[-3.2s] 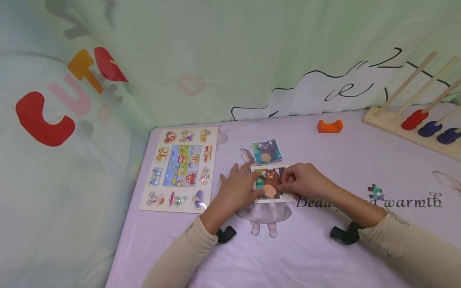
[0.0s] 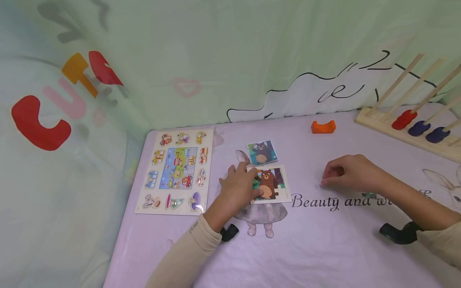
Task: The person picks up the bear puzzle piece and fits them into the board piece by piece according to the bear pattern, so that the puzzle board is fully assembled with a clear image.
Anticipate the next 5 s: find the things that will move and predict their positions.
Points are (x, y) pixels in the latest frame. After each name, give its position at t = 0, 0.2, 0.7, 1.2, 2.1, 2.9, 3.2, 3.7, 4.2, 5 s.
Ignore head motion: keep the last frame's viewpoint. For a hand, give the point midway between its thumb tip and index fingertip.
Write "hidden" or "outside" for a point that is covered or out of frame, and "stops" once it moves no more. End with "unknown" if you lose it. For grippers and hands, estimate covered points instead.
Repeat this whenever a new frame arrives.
teal corner jigsaw piece: (370, 194) (370, 194) (369, 192) (368, 190) (369, 190) (336, 187) (319, 187) (296, 192) (284, 190) (283, 192)
right hand: (334, 184) (346, 184) (369, 186) (375, 187) (375, 188) (343, 180) (326, 181) (304, 185) (293, 186) (292, 187)

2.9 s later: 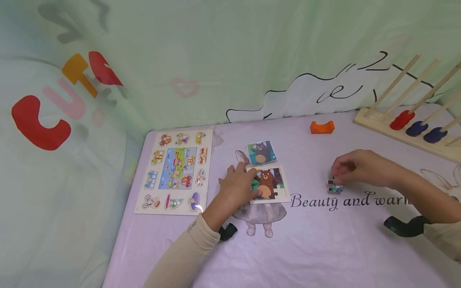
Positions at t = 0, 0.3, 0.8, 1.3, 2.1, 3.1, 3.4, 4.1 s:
teal corner jigsaw piece: (335, 186) (318, 186) (295, 191) (283, 190) (282, 192) (283, 191) (282, 192) hidden
right hand: (341, 179) (325, 180) (303, 185) (292, 186) (291, 187) (295, 191) (294, 193) unknown

